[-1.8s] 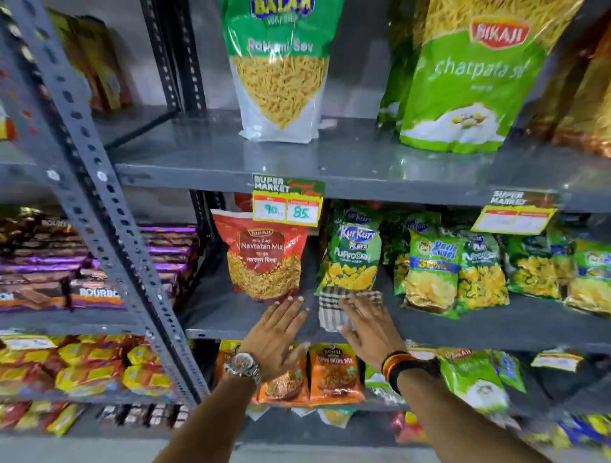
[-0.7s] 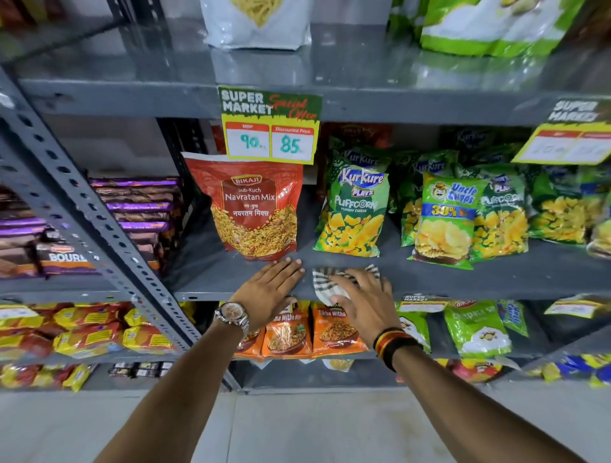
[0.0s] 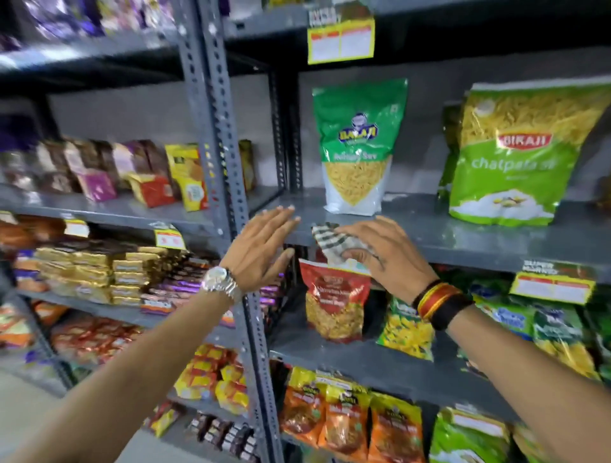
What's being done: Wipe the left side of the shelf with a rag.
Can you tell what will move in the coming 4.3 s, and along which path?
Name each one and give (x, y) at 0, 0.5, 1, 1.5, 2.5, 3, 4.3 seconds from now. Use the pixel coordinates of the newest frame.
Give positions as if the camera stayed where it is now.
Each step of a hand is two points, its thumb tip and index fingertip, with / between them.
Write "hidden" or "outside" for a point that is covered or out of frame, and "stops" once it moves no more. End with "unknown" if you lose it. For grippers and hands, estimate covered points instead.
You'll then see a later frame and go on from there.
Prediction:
grey and white checked rag: (337, 244) (283, 194) (287, 190) (289, 187) (277, 203) (269, 208) (297, 210)
left hand: (292, 249)/(295, 220) (260, 168)/(271, 142) (256, 165)/(268, 146) (256, 164)/(268, 146) (252, 172)/(267, 146) stops
right hand: (346, 250)/(341, 231) (291, 195)/(288, 183) (287, 172)/(292, 169) (282, 187)/(288, 190) (278, 204)/(273, 197) (270, 207)/(266, 200) (300, 212)/(293, 205)

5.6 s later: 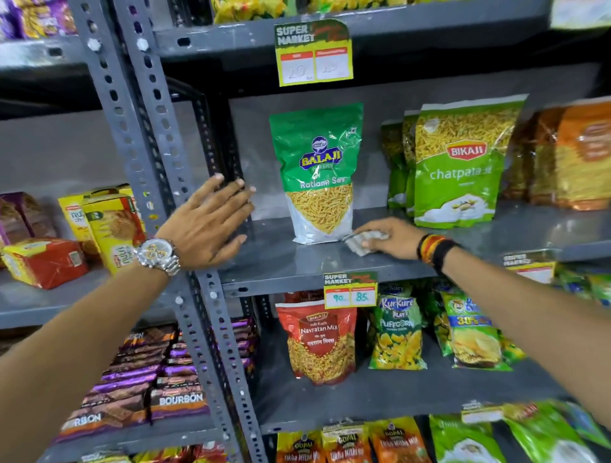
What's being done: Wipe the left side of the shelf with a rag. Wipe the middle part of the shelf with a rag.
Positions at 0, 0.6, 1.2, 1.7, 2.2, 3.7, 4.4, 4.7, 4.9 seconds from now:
grey and white checked rag: (364, 242) (401, 257) (371, 194) (354, 207) (366, 224) (378, 235) (399, 250) (412, 259) (438, 222)
left hand: (244, 232)/(246, 199) (338, 282)/(337, 255) (347, 280)/(355, 251) (347, 280)/(355, 249) (348, 279)/(355, 251) (340, 277)/(328, 247) (342, 276)/(328, 247) (343, 276)/(329, 247) (346, 277)/(337, 246)
right hand: (364, 243)/(355, 236) (408, 258)/(395, 252) (372, 193)/(375, 191) (355, 208)/(354, 204) (368, 227)/(361, 218) (382, 240)/(372, 232) (406, 253)/(391, 247) (418, 261)/(402, 253) (441, 224)/(427, 217)

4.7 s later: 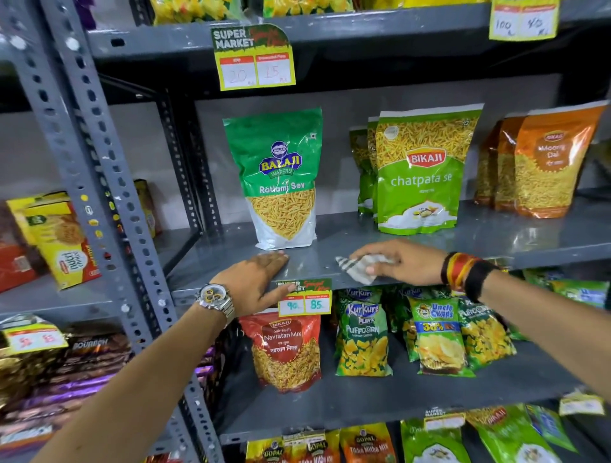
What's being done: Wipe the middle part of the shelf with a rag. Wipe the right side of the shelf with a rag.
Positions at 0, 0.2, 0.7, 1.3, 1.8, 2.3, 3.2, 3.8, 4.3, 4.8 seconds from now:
grey and white checked rag: (364, 266) (390, 230) (397, 237) (436, 238) (450, 223) (490, 249) (542, 245) (470, 188) (436, 202) (492, 221)
left hand: (293, 284)/(286, 254) (297, 285)/(294, 253) (366, 277)/(356, 252) (373, 274)/(361, 248) (423, 263)/(404, 241) (433, 264)/(408, 244) (480, 262)/(437, 239) (511, 257)/(483, 233) (502, 259)/(482, 232) (504, 260)/(484, 234)
right hand: (368, 269)/(355, 260) (393, 232)/(381, 224) (403, 239)/(390, 229) (444, 240)/(427, 233) (453, 224)/(438, 217) (497, 249)/(473, 243) (549, 246)/(527, 242) (476, 187)/(471, 185) (443, 202)/(432, 204) (490, 223)/(475, 220)

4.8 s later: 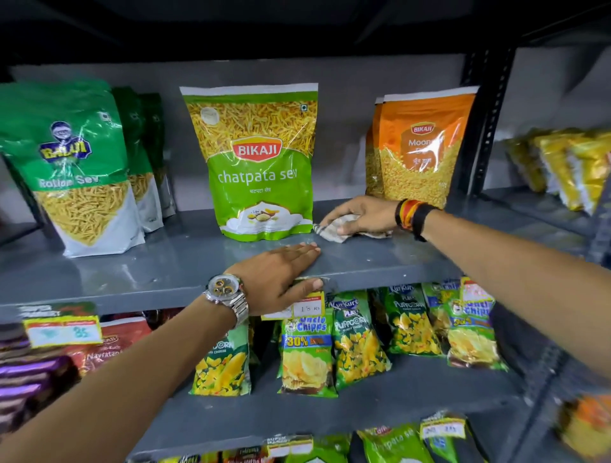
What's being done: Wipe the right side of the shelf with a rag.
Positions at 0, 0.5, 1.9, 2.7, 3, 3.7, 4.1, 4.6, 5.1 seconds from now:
grey and white checked rag: (340, 228) (347, 237) (335, 242) (423, 210) (406, 226) (467, 256) (517, 185) (459, 191) (449, 200)
left hand: (317, 281)/(317, 245) (276, 279)/(277, 245) (249, 286)/(252, 252) (368, 273)/(352, 240) (386, 269)/(360, 238) (384, 272)/(360, 242) (445, 265)/(417, 230) (472, 264)/(444, 229) (468, 265)/(445, 231)
right hand: (335, 231)/(324, 226) (343, 241)/(330, 235) (329, 245)/(314, 236) (428, 215)/(415, 207) (410, 228)/(396, 220) (469, 262)/(444, 249) (522, 189)/(510, 184) (464, 189)/(460, 189) (449, 204)/(438, 197)

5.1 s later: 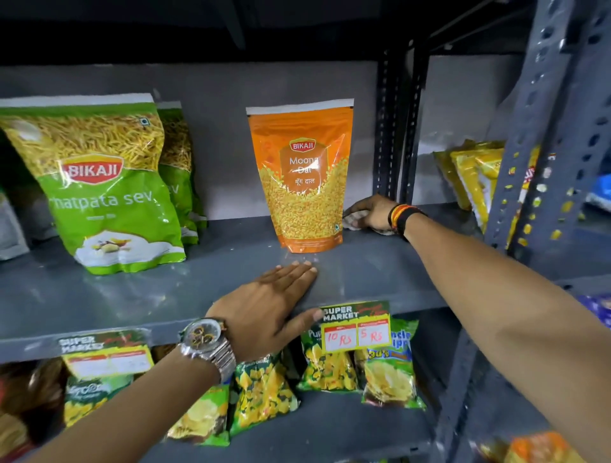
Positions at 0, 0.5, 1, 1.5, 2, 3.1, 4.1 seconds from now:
grey and white checked rag: (357, 220) (390, 233) (382, 250) (376, 240) (385, 244) (315, 257) (271, 400)
left hand: (318, 309)/(314, 263) (312, 311)/(310, 265) (238, 319)/(246, 268) (240, 318)/(246, 268) (236, 320)/(246, 268) (218, 321)/(230, 269) (164, 341)/(178, 287)
right hand: (355, 225)/(348, 216) (385, 237)/(373, 228) (382, 256)/(371, 246) (377, 245)/(366, 233) (378, 248)/(361, 241) (321, 262)/(313, 249) (274, 405)/(259, 383)

